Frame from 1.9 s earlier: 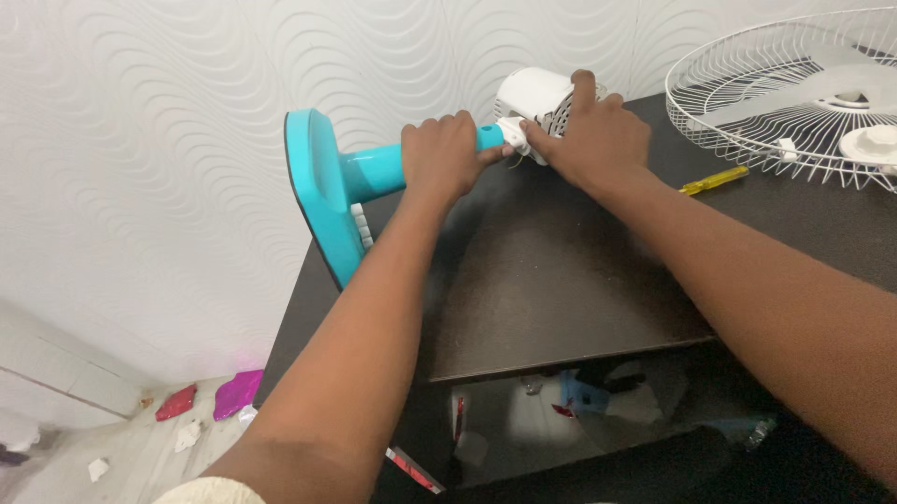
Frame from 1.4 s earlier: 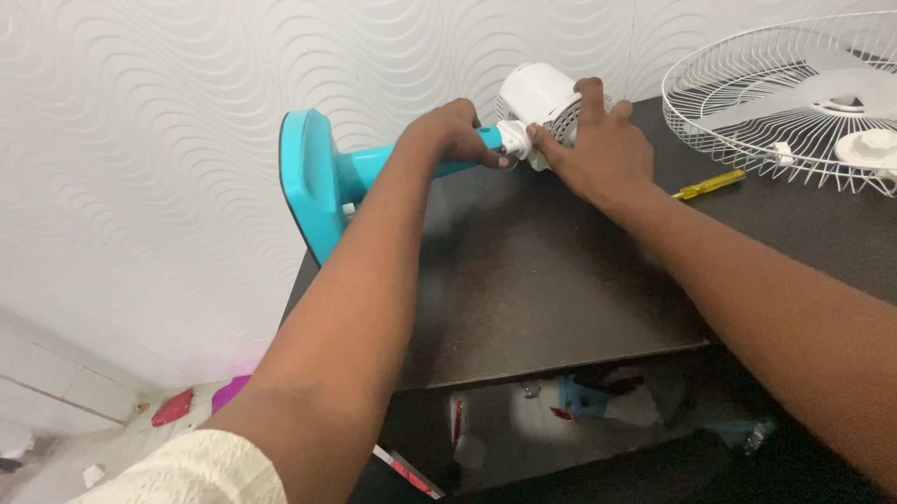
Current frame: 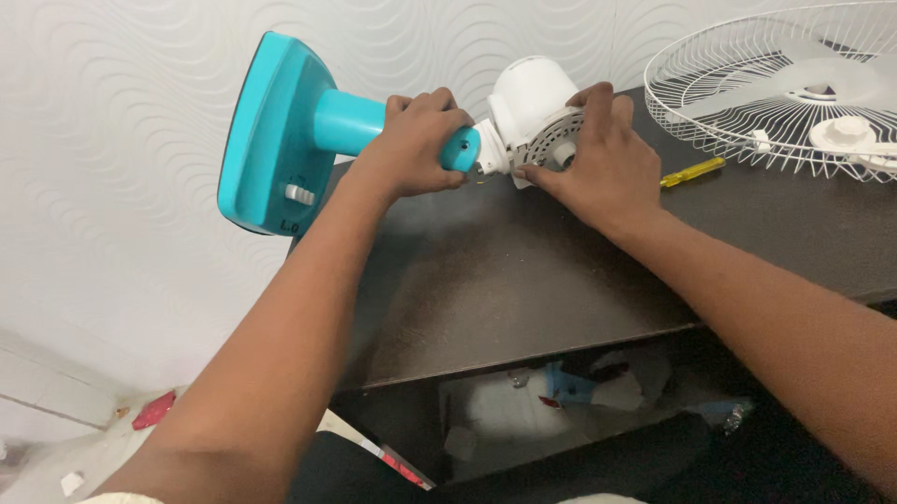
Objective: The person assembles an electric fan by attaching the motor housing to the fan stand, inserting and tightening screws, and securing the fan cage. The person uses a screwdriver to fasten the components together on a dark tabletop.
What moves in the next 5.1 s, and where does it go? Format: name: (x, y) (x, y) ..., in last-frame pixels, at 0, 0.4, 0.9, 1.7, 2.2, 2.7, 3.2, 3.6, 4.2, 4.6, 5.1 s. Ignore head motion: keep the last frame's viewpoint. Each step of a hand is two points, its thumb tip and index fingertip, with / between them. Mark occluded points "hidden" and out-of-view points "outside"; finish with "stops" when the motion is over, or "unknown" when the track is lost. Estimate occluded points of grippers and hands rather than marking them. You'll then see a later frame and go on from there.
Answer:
teal fan stand: (329, 123) (327, 124) (322, 146) stops
white fan motor housing: (538, 112) (541, 114) (550, 112) (549, 118) (546, 118) (545, 134) (558, 129) stops
white wire fan cage with blade: (805, 91) (805, 91) (805, 91) (805, 91) (805, 91) (805, 91) (805, 91) (811, 65) (836, 77) (859, 72) (870, 73)
left hand: (462, 181)/(470, 129) (476, 175)/(466, 128) (481, 167)/(463, 129) (472, 163)/(461, 110) (474, 164)/(461, 114) (473, 163)/(462, 114) (473, 162)/(462, 115) (471, 163)/(463, 114) (473, 175)/(465, 125) (474, 179)/(476, 132) (487, 161)/(489, 106)
right hand: (521, 175)/(585, 101) (528, 167)/(589, 102) (533, 160)/(600, 108) (529, 158)/(598, 116) (530, 160)/(595, 116) (536, 149)/(591, 101) (714, 96)/(729, 86) (707, 158)/(746, 121) (755, 169)/(778, 130) (775, 172)/(794, 128) (809, 168)/(825, 147)

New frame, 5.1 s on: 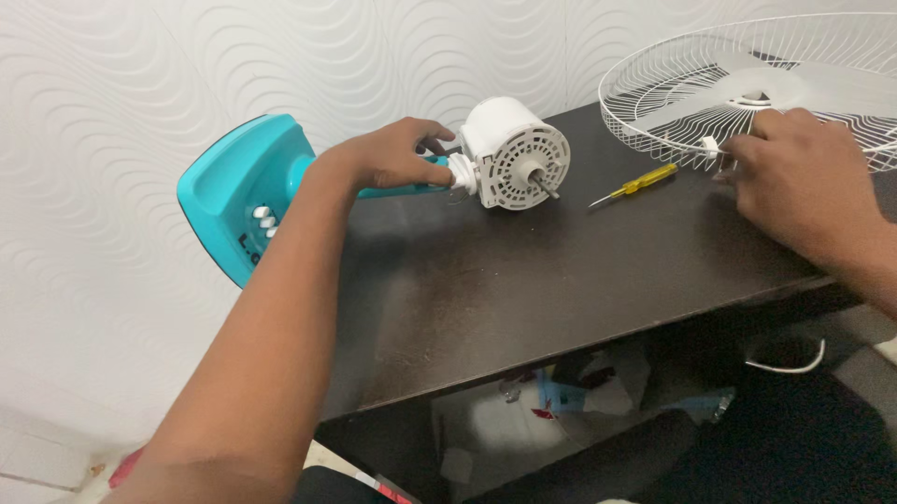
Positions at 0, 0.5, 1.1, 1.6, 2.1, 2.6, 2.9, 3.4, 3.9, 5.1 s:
white wire fan cage with blade: (754, 92) (762, 75) (876, 65) outside outside outside outside (846, 82) (686, 126) (686, 126)
long metal bolt: hidden (654, 155) hidden hidden (660, 120) hidden hidden hidden hidden hidden
left hand: (449, 187)/(447, 137) (487, 138)/(457, 108) (708, 164)/(683, 148) (651, 135)/(653, 134) (678, 108)/(659, 102) (776, 174)/(751, 157) (755, 175)/(736, 160) (677, 89)/(650, 90) (742, 66)/(725, 81) (442, 103)/(443, 69)
right hand: (735, 174)/(746, 155) (759, 161)/(765, 139) (855, 166)/(861, 138) (877, 174)/outside (880, 170)/outside (877, 163)/outside (865, 162)/(886, 141) (788, 186)/(797, 166) (747, 105)/(763, 57) (616, 205)/(618, 193)

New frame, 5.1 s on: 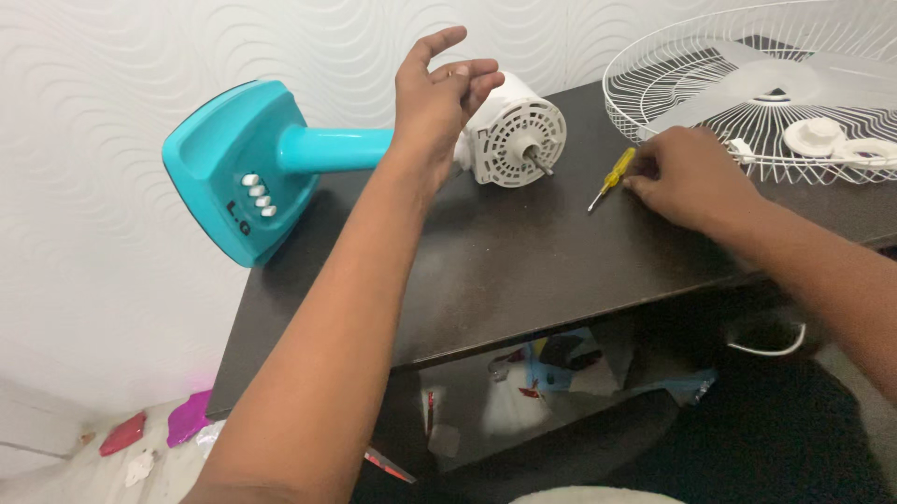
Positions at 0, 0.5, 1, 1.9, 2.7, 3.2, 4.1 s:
long metal bolt: hidden hidden (481, 109) (480, 158) (444, 138) (435, 137) (435, 141)
left hand: (460, 68)/(461, 31) (450, 44)/(449, 19) (459, 66)/(461, 42) (438, 183)/(427, 129) stops
right hand: (631, 183)/(633, 171) (563, 128)/(570, 108) (482, 123)/(484, 100) (496, 168)/(490, 150) (452, 145)/(453, 130) (437, 147)/(445, 131) (440, 148)/(442, 140)

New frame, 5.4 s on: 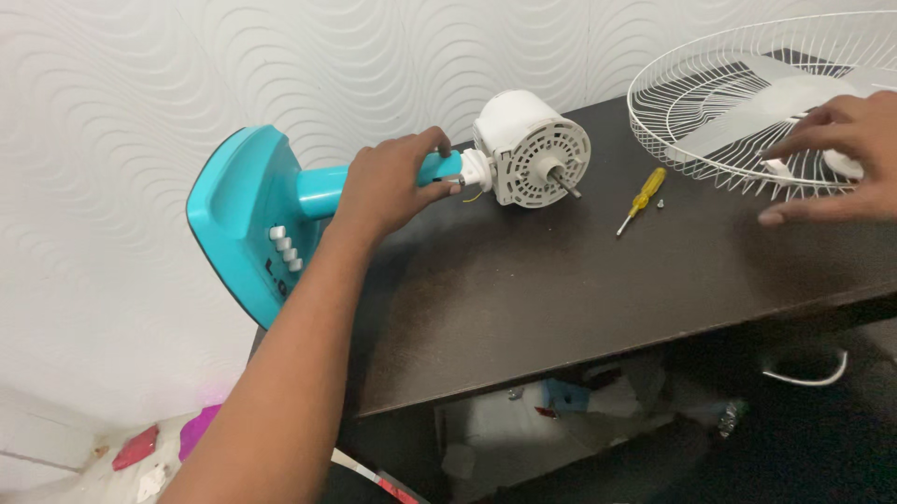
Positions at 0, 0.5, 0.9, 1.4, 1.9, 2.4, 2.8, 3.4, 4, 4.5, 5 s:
teal fan stand: (306, 195) (297, 195) (297, 195) (297, 195) (297, 195) (297, 195) (297, 195) (297, 195) (303, 205) (290, 213) (351, 216)
white fan motor housing: (531, 148) (531, 148) (531, 148) (531, 148) (531, 148) (531, 148) (531, 148) (531, 148) (529, 158) (528, 139) (550, 138)
white wire fan cage with blade: (799, 104) (812, 102) (839, 74) (887, 69) (831, 105) (762, 128) stops
small metal nut: hidden hidden hidden hidden hidden hidden (523, 195) (502, 215) (547, 228) hidden hidden
left hand: (454, 190)/(440, 155) (565, 135)/(541, 119) (751, 235)/(735, 217) (728, 183)/(735, 183) (697, 203)/(733, 183) (547, 195)/(534, 154) (521, 194)/(477, 153) (483, 189)/(468, 143) (445, 202)/(438, 162) (445, 182)/(429, 144) (469, 176)/(454, 148)
right hand: (776, 229)/(777, 158) (822, 202)/(800, 178) (876, 196)/(857, 163) outside (849, 212)/(843, 188) (760, 193)/(759, 157) (533, 205)/(525, 185) (509, 227)/(515, 214) (553, 231)/(563, 221) (538, 105)/(545, 96) (534, 24)/(545, 22)

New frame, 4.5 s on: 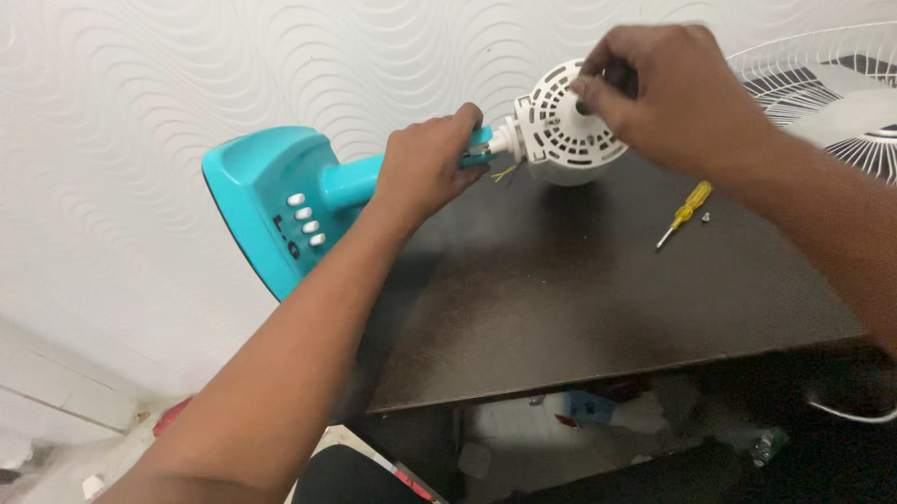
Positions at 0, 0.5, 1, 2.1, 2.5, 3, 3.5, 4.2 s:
teal fan stand: (331, 189) (388, 196) (388, 188) (388, 199) (390, 200) (386, 198) stops
white fan motor housing: (569, 126) (593, 128) (602, 121) stops
left hand: (482, 169)/(468, 129) (506, 163)/(494, 136) (511, 140)/(497, 137) (488, 177)/(496, 141) (491, 176)/(498, 143) (488, 177)/(495, 144) stops
right hand: (582, 92)/(591, 83) (585, 9)/(596, 8) (537, 92)/(539, 89) (517, 160)/(518, 158) (519, 156)/(525, 153) (517, 168)/(519, 152) (514, 177)/(517, 156) (512, 171)/(527, 169)

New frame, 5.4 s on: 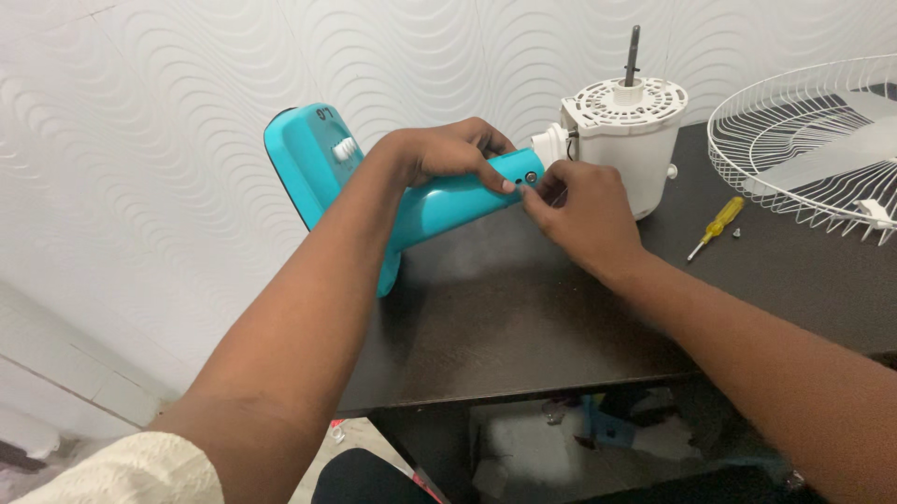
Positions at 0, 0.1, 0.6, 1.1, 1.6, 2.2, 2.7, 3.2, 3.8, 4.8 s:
right hand: (524, 192)/(541, 196) (529, 199)/(544, 188) (527, 182)/(542, 181) (532, 200)/(536, 183) (526, 204)/(538, 197) (530, 195)/(537, 183) (524, 197)/(529, 181) (524, 193)/(530, 180) (530, 200)/(530, 181) (610, 114)/(662, 82)

